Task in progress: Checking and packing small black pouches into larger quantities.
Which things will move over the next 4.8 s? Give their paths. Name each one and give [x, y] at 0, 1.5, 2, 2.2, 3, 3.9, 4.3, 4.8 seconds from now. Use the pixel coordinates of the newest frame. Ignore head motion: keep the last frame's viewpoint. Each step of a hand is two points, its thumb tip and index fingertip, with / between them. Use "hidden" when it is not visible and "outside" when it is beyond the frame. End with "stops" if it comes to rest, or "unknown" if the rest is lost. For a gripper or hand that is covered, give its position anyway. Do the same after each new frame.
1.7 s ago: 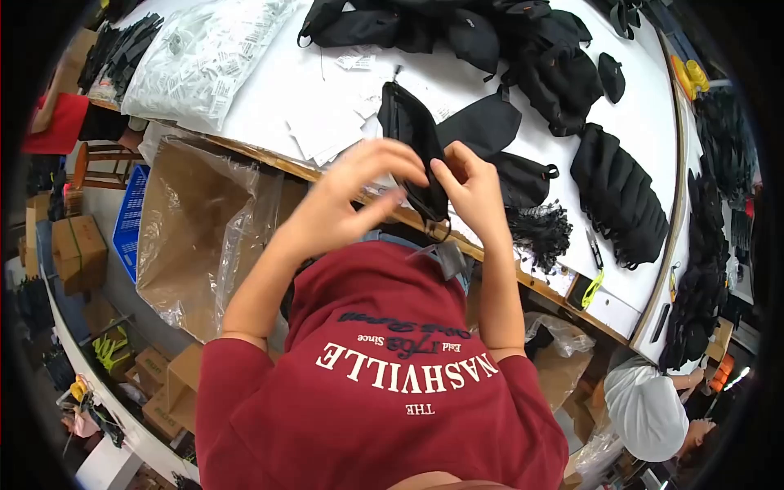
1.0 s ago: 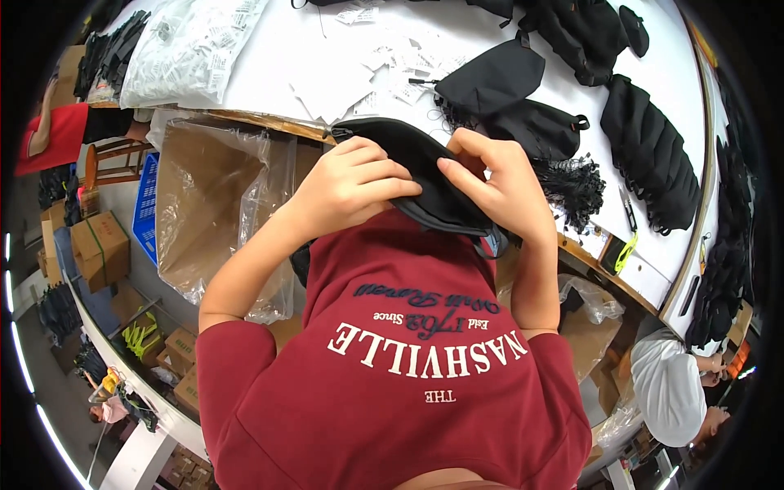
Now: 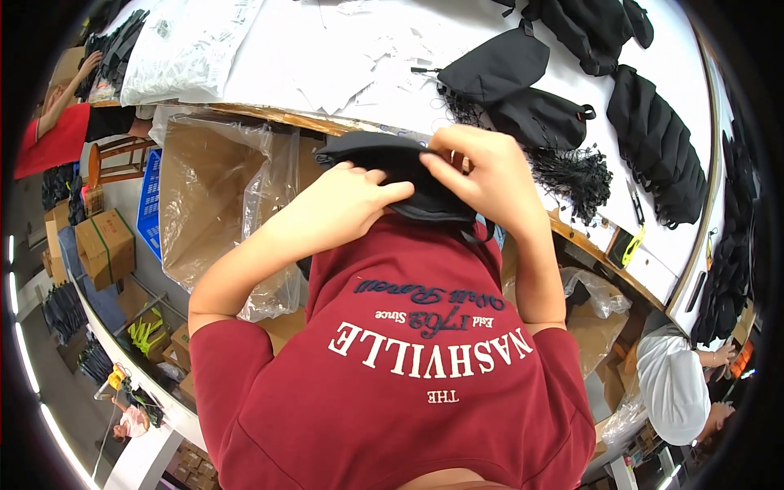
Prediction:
black zippered pouch: [407, 175] [381, 128] [361, 142] [391, 160] [398, 169] [400, 179] [392, 133] [389, 171]
dark gray hang tag: hidden [412, 182] [545, 150] [550, 100] [505, 83] hidden hidden hidden
left hand: [379, 206]/[399, 189] [350, 156]/[374, 136] [340, 162]/[346, 148] [369, 184]/[378, 170] [380, 196]/[388, 181] [385, 198]/[391, 186] [381, 115]/[335, 65] [367, 85]/[395, 90]
right hand: [428, 160]/[441, 156] [437, 206]/[433, 174] [585, 175]/[539, 136] [559, 114]/[545, 132] [506, 93]/[508, 131] [417, 194]/[443, 173] [440, 178]/[442, 165] [457, 133]/[463, 116]

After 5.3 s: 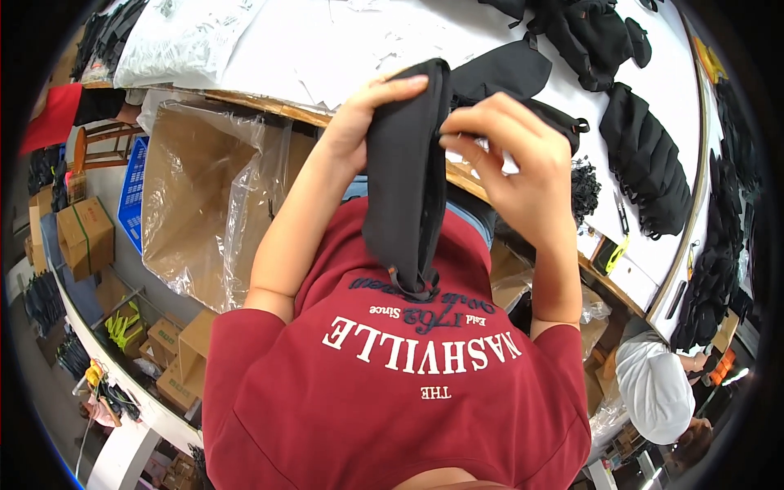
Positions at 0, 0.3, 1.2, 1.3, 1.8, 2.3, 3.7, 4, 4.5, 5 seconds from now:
black zippered pouch: [408, 171] [382, 131] [409, 120] [421, 118] [441, 162] [505, 171] [620, 114] stops
dark gray and white hang tag cards: hidden hidden hidden hidden hidden hidden [327, 64] [329, 68] [349, 75] [341, 59]
left hand: [415, 80]/[434, 80] [367, 40]/[391, 44] [341, 131]/[354, 77] [346, 127]/[369, 67] [402, 135]/[417, 124] [401, 138]/[418, 110] [330, 87]/[313, 48] [333, 88]/[317, 38] [309, 59]/[295, 22] [315, 67]/[311, 46]
right hand: [450, 144]/[455, 131] [420, 220]/[418, 209] [495, 116]/[472, 120] [486, 135]/[464, 138] [504, 181]/[501, 150] [556, 221]/[551, 181] [602, 180]/[604, 180] [539, 160]/[547, 162] [523, 133]/[532, 136] [578, 114]/[584, 120]

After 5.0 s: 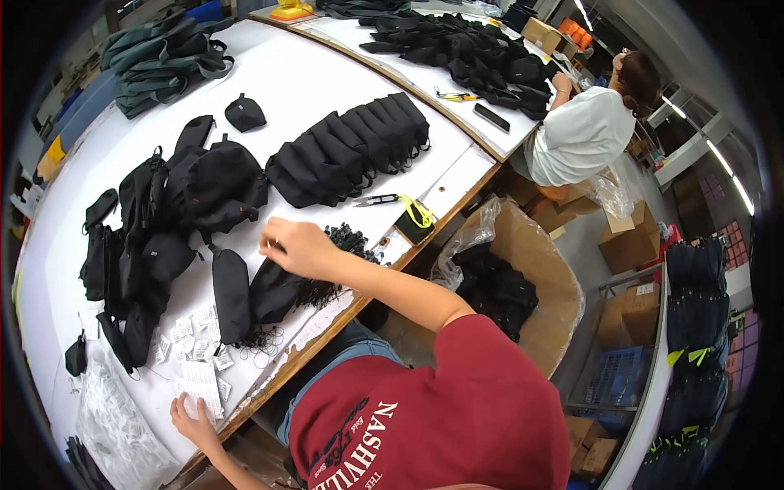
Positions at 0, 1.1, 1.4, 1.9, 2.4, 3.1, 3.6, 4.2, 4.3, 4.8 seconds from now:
dark gray and white hang tag cards: [198, 382] [184, 389] [175, 389] [219, 391] [230, 379] [249, 369] [249, 372] [275, 371] [266, 368] [240, 352]
thin black tag string: [272, 245] [241, 259] [248, 284] hidden hidden hidden hidden [254, 347] [252, 335] [259, 337]
left hand: [198, 402]/[181, 396] [188, 397]/[169, 394] [177, 395]/[161, 393] [209, 391]/[204, 381] [230, 394]/[216, 366] [257, 372]/[243, 357] [252, 373]/[245, 361] [266, 361]/[256, 349] [253, 363]/[240, 355] [231, 366]/[225, 357]
right hand: [263, 252]/[270, 246] [242, 264]/[234, 248] [254, 289]/[243, 275] [262, 304]/[249, 294] [263, 312]/[249, 300] [255, 363]/[238, 354] [253, 367]/[239, 357] [263, 346]/[251, 338] [264, 336]/[253, 325] [271, 339]/[260, 327]

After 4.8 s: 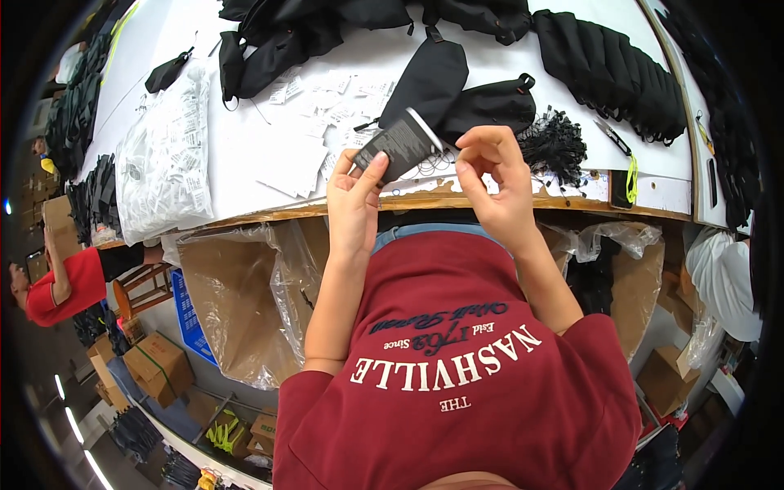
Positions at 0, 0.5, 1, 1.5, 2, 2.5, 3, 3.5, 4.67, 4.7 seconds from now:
black zippered pouch: [428, 83] [428, 83] [428, 83] [428, 83] [428, 83] [428, 83] [373, 93] [372, 89] [375, 122] [375, 122]
dark gray and white hang tag cards: [398, 147] [413, 174] [420, 190] [418, 221] [423, 230] [454, 197] [461, 206] [453, 208] [429, 179] [429, 179]
thin black tag string: [450, 152] [449, 168] [449, 166] [433, 192] [437, 185] [460, 179] [469, 193] [458, 196] [426, 162] [427, 162]
left hand: [377, 155]/[375, 140] [428, 186]/[414, 163] [428, 193]/[425, 170] [399, 199]/[413, 194] [431, 197]/[430, 195] [429, 138]/[422, 112] [315, 81]/[322, 81] [436, 110]/[443, 91] [391, 172]/[392, 171] [398, 174]/[399, 174]
right hand: [460, 165]/[464, 144] [453, 176]/[465, 158] [442, 178]/[463, 164] [441, 190]/[444, 184] [441, 190]/[444, 191] [467, 180]/[462, 185] [474, 196]/[470, 199] [461, 202]/[459, 206] [461, 164]/[461, 154] [462, 165]/[461, 153]

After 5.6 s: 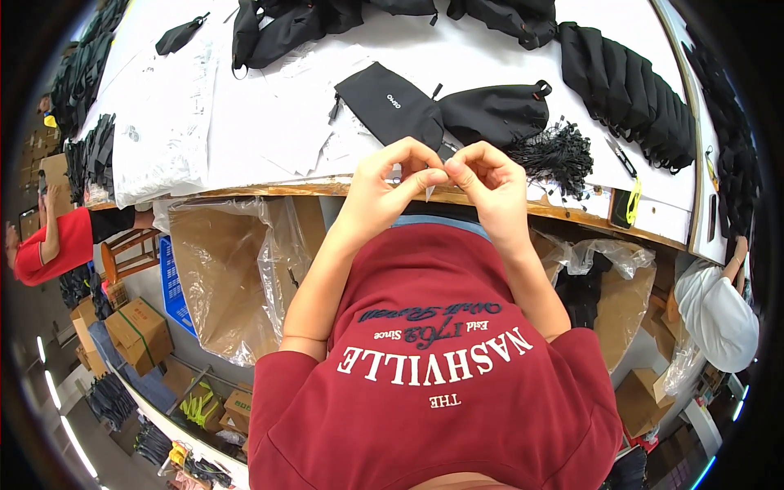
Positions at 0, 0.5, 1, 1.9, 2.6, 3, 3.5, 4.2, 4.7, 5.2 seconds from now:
black zippered pouch: [390, 105] [381, 110] [391, 153] [398, 177] [386, 182] [389, 205] [375, 210] [410, 217] [448, 244] [437, 229]
dark gray and white hang tag cards: [431, 187] hidden hidden [435, 234] [440, 240] [443, 244] [443, 226] [556, 109] [535, 121] [456, 159]
left hand: [442, 175]/[436, 172] [448, 226]/[446, 220] [383, 168]/[386, 146] [380, 185]/[391, 171] [375, 195]/[382, 181] [356, 229]/[375, 207] [352, 234]/[359, 217] [376, 234]/[368, 221] [413, 266]/[415, 251] [399, 241]/[410, 226]
right hand: [449, 165]/[449, 167] [391, 160]/[402, 123] [434, 172]/[440, 161] [433, 191]/[437, 181] [429, 198]/[433, 188] [410, 214]/[402, 196] [431, 250]/[425, 229] [584, 132]/[538, 121] [545, 121]/[531, 156] [469, 181]/[488, 200]

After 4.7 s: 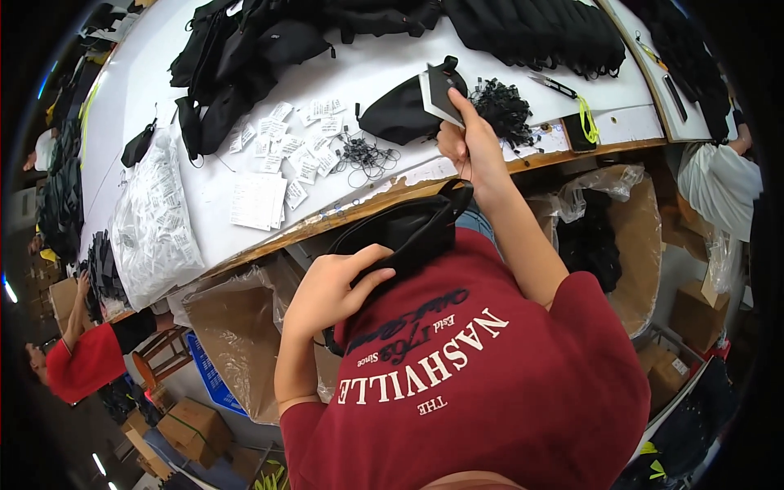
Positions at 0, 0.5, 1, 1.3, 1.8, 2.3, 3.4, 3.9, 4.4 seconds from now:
black zippered pouch: [402, 236] [393, 228] [386, 226] [386, 219] [369, 185] [297, 227] [323, 191] [359, 205] [311, 193]
dark gray and white hang tag cards: [442, 96] [381, 161] hidden hidden hidden hidden hidden hidden hidden
left hand: [388, 271]/[385, 257] [369, 254]/[372, 237] [369, 215]/[366, 206] [319, 174]/[305, 164] [358, 198]/[347, 166] [279, 258]/[325, 194] [319, 200]/[308, 175] [356, 199]/[355, 174] [297, 190]/[307, 171]
right hand: [453, 91]/[453, 128] [397, 174]/[428, 184] [421, 242]/[428, 218] [428, 234]/[436, 219] [416, 206]/[412, 195] [373, 235]/[368, 220] [378, 163]/[381, 155] [373, 149]/[370, 141] [380, 239]/[372, 231]

